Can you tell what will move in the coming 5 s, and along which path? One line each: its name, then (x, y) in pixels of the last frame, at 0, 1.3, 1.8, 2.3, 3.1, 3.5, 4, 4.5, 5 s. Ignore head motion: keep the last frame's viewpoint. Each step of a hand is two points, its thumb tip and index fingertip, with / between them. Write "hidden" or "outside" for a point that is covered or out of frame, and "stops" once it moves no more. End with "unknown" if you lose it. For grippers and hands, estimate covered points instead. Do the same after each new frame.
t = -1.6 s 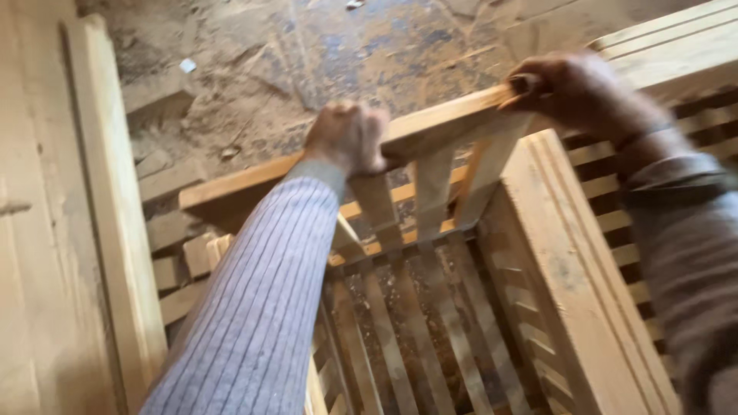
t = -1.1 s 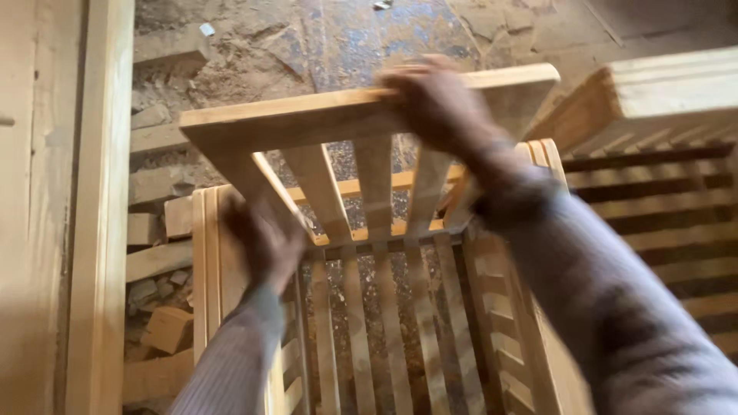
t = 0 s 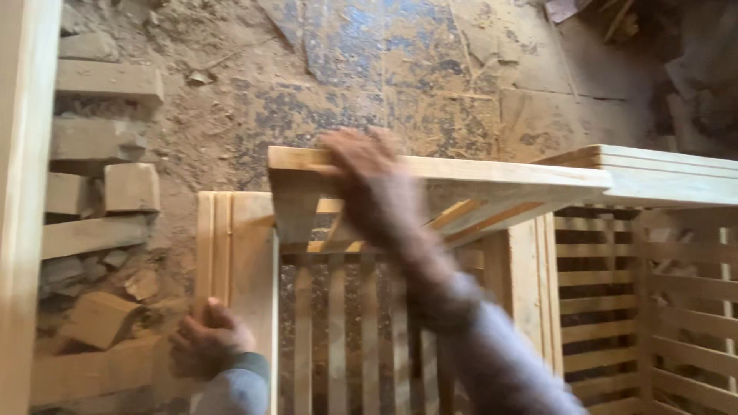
small piece of brown sandpaper: hidden (296, 157) (282, 147) (299, 144) (326, 141) (379, 169) (382, 167) hidden hidden
right hand: (365, 170)/(348, 164) (304, 156)/(314, 136) (302, 146)/(306, 152) (373, 157)/(387, 159) (238, 182)/(270, 134) (296, 185)/(333, 139) (281, 203)/(331, 142) (388, 191)/(460, 142) (496, 199)/(527, 164)

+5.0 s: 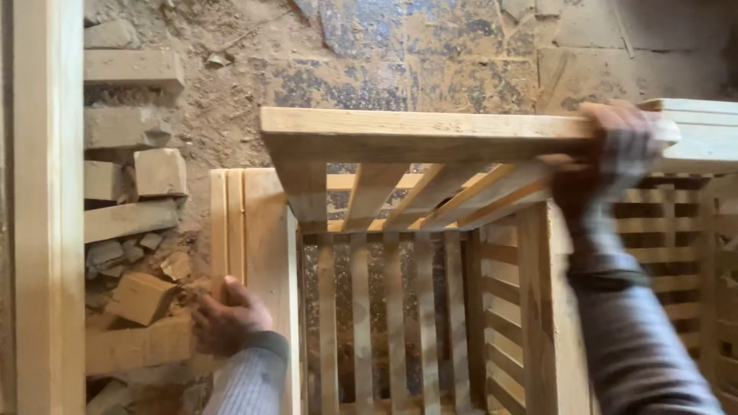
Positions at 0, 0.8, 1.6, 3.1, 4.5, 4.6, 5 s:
left hand: (232, 280)/(208, 299) (224, 279)/(199, 298) (231, 275)/(200, 290) (238, 264)/(222, 285) (246, 263)/(229, 281) stops
right hand: (528, 159)/(567, 115) (539, 154)/(609, 112) (554, 135)/(603, 102) (281, 128)/(313, 109) (246, 128)/(249, 118) (251, 134)/(266, 124) (295, 141)/(290, 116)

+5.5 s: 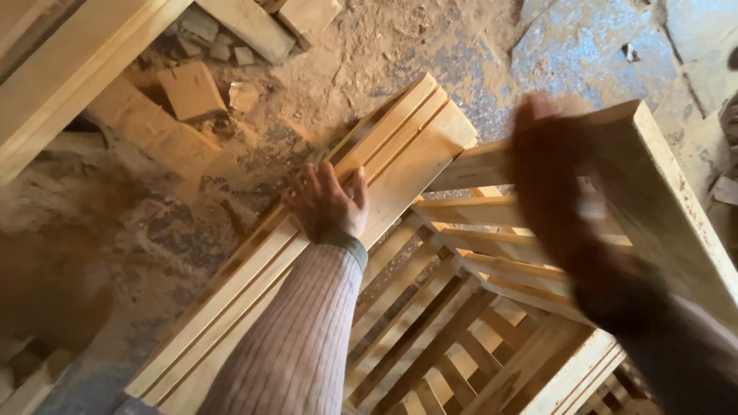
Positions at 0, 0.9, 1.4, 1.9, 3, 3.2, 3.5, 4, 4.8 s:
small piece of brown sandpaper: hidden hidden hidden hidden (515, 140) (511, 140) (504, 140) (504, 144) (503, 152)
right hand: (520, 149)/(522, 105) (498, 173)/(506, 121) (500, 181)/(524, 123) (517, 178)/(547, 121) (494, 168)/(500, 152) (546, 172)/(552, 156) (483, 158)/(493, 153) (510, 158)/(520, 145) (459, 176)/(456, 167)

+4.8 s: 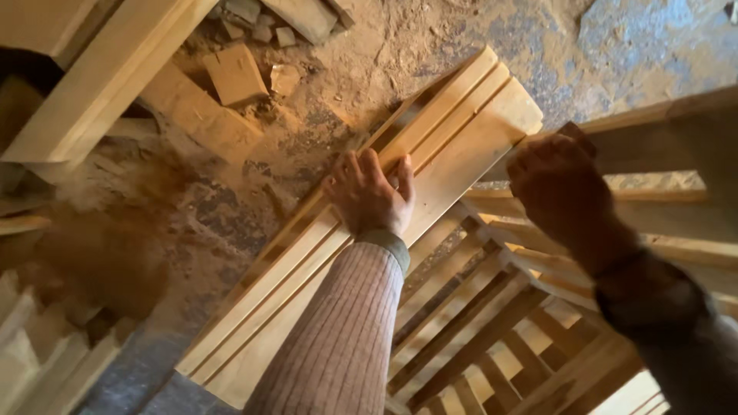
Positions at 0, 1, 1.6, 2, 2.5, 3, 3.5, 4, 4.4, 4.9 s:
small piece of brown sandpaper: (574, 138) (471, 159) (411, 212) (423, 197) (456, 190) (411, 229) (392, 252) (377, 268) (462, 175) (375, 263)
left hand: (403, 157)/(370, 157) (395, 155)/(358, 149) (391, 160)/(362, 149) (390, 169)/(363, 146) (391, 168)/(363, 145) (394, 171)/(368, 141) stops
right hand: (518, 166)/(515, 156) (433, 185)/(456, 184) (425, 196)/(444, 180) (434, 184)/(449, 180) (471, 164)/(467, 158) (415, 210)/(430, 199) (400, 227)/(410, 219) (383, 243)/(412, 237) (472, 160)/(476, 163) (393, 244)/(423, 239)

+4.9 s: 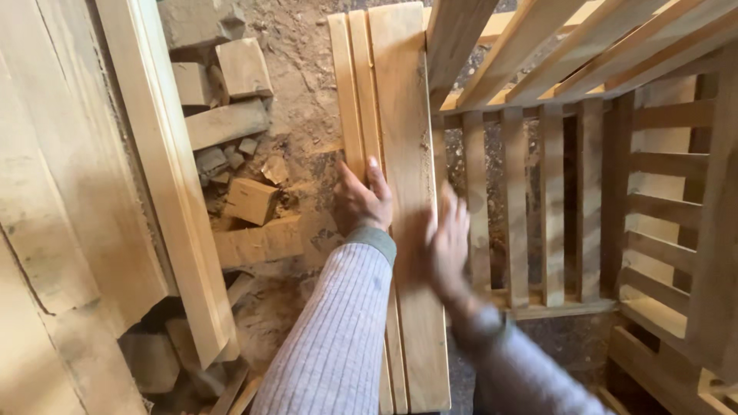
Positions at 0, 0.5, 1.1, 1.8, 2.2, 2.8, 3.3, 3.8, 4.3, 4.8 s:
small piece of brown sandpaper: (431, 228) hidden hidden hidden hidden hidden hidden (449, 361) hidden hidden
left hand: (373, 160)/(342, 159) (371, 159)/(342, 161) (367, 152)/(336, 153) (359, 148)/(335, 148) (351, 142)/(327, 136) (347, 144)/(330, 145) (342, 135)/(324, 137) (337, 137)/(328, 140) (323, 134)/(309, 138) (332, 136)/(311, 135)
right hand: (430, 202)/(447, 176) (430, 266)/(456, 241) (430, 280)/(460, 253) (432, 337)/(461, 309) (418, 217)/(447, 191) (399, 222)/(440, 199) (415, 289)/(456, 279) (449, 362)/(455, 344) (432, 297)/(440, 265) (432, 326)/(448, 284)

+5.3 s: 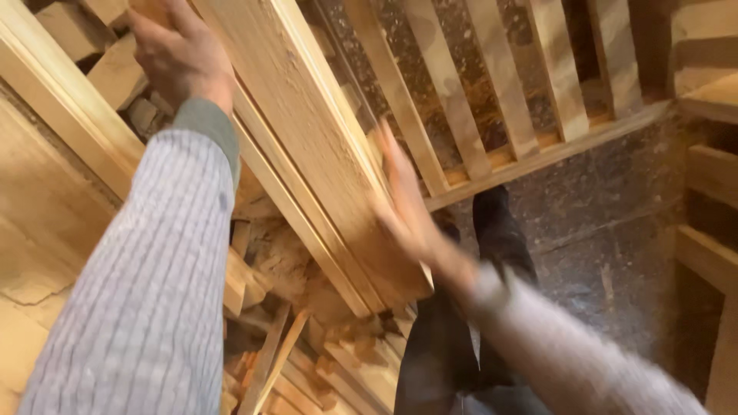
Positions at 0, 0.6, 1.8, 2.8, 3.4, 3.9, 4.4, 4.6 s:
left hand: outside/(141, 1) outside/(141, 4) (223, 30)/(213, 58) (237, 39)/(219, 61) (230, 31)/(219, 58) (212, 12)/(192, 33) (188, 3)/(184, 25) (182, 5)/(175, 27)
right hand: (372, 196)/(386, 132) (326, 75)/(342, 23) outside outside outside outside (372, 182)/(387, 136) outside

